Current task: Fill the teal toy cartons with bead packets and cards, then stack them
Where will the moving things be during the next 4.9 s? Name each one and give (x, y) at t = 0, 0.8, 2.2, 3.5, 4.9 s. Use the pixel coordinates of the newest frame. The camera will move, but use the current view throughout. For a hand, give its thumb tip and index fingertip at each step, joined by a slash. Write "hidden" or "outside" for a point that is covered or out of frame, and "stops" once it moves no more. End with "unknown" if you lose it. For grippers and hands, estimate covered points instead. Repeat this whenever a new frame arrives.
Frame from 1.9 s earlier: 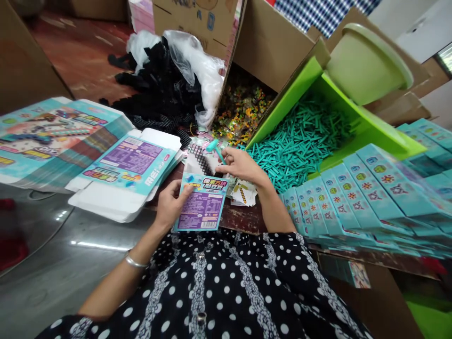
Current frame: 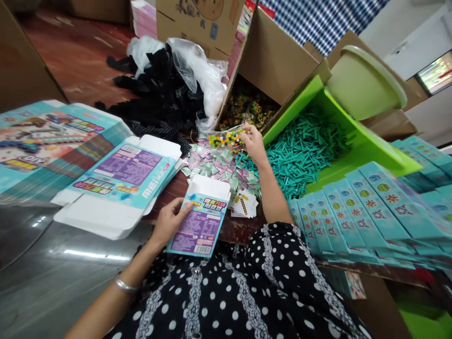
teal toy carton: (199, 221) (203, 244) (221, 260) (207, 288) (213, 276)
clear packet of colorful beads: (226, 140) (226, 197) hidden hidden hidden
left hand: (194, 203)/(193, 206) (196, 213)/(192, 210) (202, 206)/(190, 209) (205, 235)/(212, 220) (211, 242)/(214, 212)
right hand: (236, 130)/(232, 129) (221, 183)/(226, 184) (238, 214)/(239, 215) (229, 224)/(219, 216) (237, 227)/(230, 216)

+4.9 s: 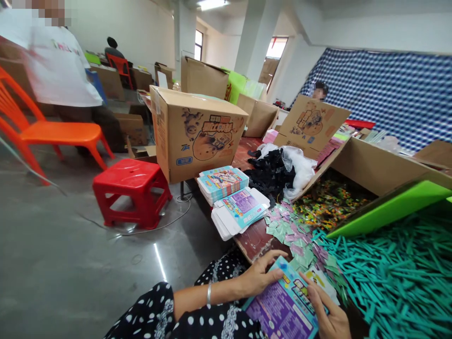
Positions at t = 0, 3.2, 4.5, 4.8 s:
teal toy carton: (282, 306) outside stops
teal toy carton: (240, 206) (246, 321) (273, 272) (265, 278)
left hand: (286, 277)/(288, 262) (286, 303)/(280, 319) (280, 245)/(280, 232) (275, 241)/(267, 244)
right hand: (310, 292)/(300, 281) outside/(284, 329) (308, 264)/(306, 252) (298, 258)/(297, 265)

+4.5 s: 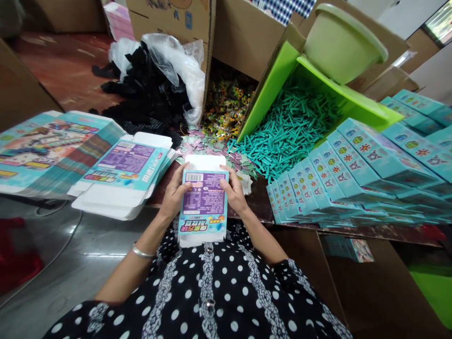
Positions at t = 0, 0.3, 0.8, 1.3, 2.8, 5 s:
teal toy carton: (204, 200) (202, 207) (200, 213) (198, 215) (189, 227) (180, 214)
white card with green sachet: hidden hidden hidden hidden (242, 182) (225, 153)
left hand: (191, 181)/(189, 167) (187, 179)/(184, 186) (191, 189)/(186, 186) (182, 186)/(187, 185) (195, 209)/(188, 208) (187, 190)/(180, 200)
right hand: (220, 179)/(218, 168) (213, 179)/(216, 183) (202, 191)/(201, 185) (202, 187)/(192, 188) (228, 190)/(221, 194) (233, 149)/(234, 152)

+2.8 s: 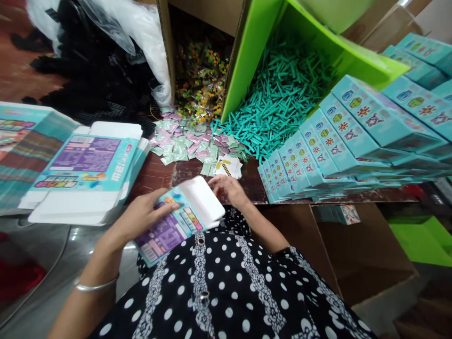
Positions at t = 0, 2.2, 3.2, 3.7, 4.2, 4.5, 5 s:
teal toy carton: (177, 221) (165, 210) (171, 196) stops
small teal plastic hammer: hidden hidden hidden hidden (153, 94) (115, 112) (174, 111)
white card with green sachet: (229, 167) (207, 136) hidden hidden hidden hidden hidden
left hand: (178, 203)/(173, 202) (167, 183)/(163, 194) (161, 177)/(163, 186) (160, 177)/(164, 186) (160, 176)/(164, 186) (160, 176)/(164, 185) (156, 175)/(162, 184)
right hand: (213, 177)/(208, 182) (214, 130)/(216, 133) (232, 119)/(230, 121) unknown

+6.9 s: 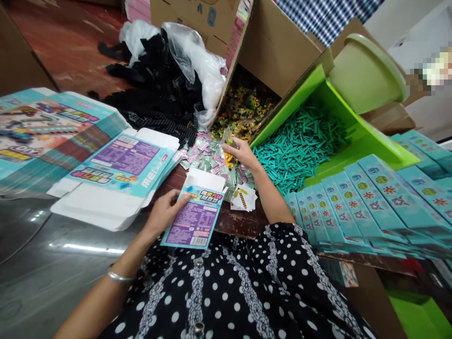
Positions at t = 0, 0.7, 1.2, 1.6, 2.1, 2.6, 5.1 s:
teal toy carton: (194, 213) (201, 218) (201, 218) (204, 219) (204, 217) (204, 235) (416, 181)
clear packet of colorful beads: (229, 151) (223, 176) hidden hidden hidden hidden hidden
left hand: (192, 194)/(188, 200) (204, 202)/(196, 203) (197, 199)/(193, 200) (201, 204)/(197, 201) (190, 201)/(183, 182) (193, 199)/(181, 198) unknown
right hand: (220, 146)/(226, 146) (208, 157)/(220, 153) (200, 175)/(207, 175) (198, 193)/(209, 201) (225, 196)/(226, 182) (220, 201)/(228, 200) (395, 265)/(439, 269)

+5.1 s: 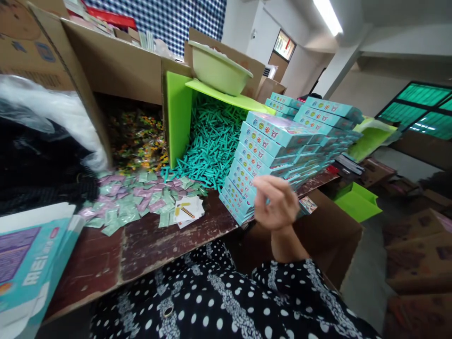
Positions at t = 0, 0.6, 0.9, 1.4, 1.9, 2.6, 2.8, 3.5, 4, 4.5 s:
teal toy carton: (25, 264) (123, 291) (144, 301) (155, 267) (156, 253) (160, 272) (162, 273) (160, 277) (142, 242) (127, 315)
right hand: (259, 188)/(253, 177) (115, 246)/(118, 225) (151, 284)/(152, 274) (137, 276)/(138, 265) (142, 221)/(137, 208) (131, 230)/(150, 228) (129, 248)/(131, 243) (135, 255)/(121, 253) (172, 222)/(170, 209) (180, 225)/(180, 210)

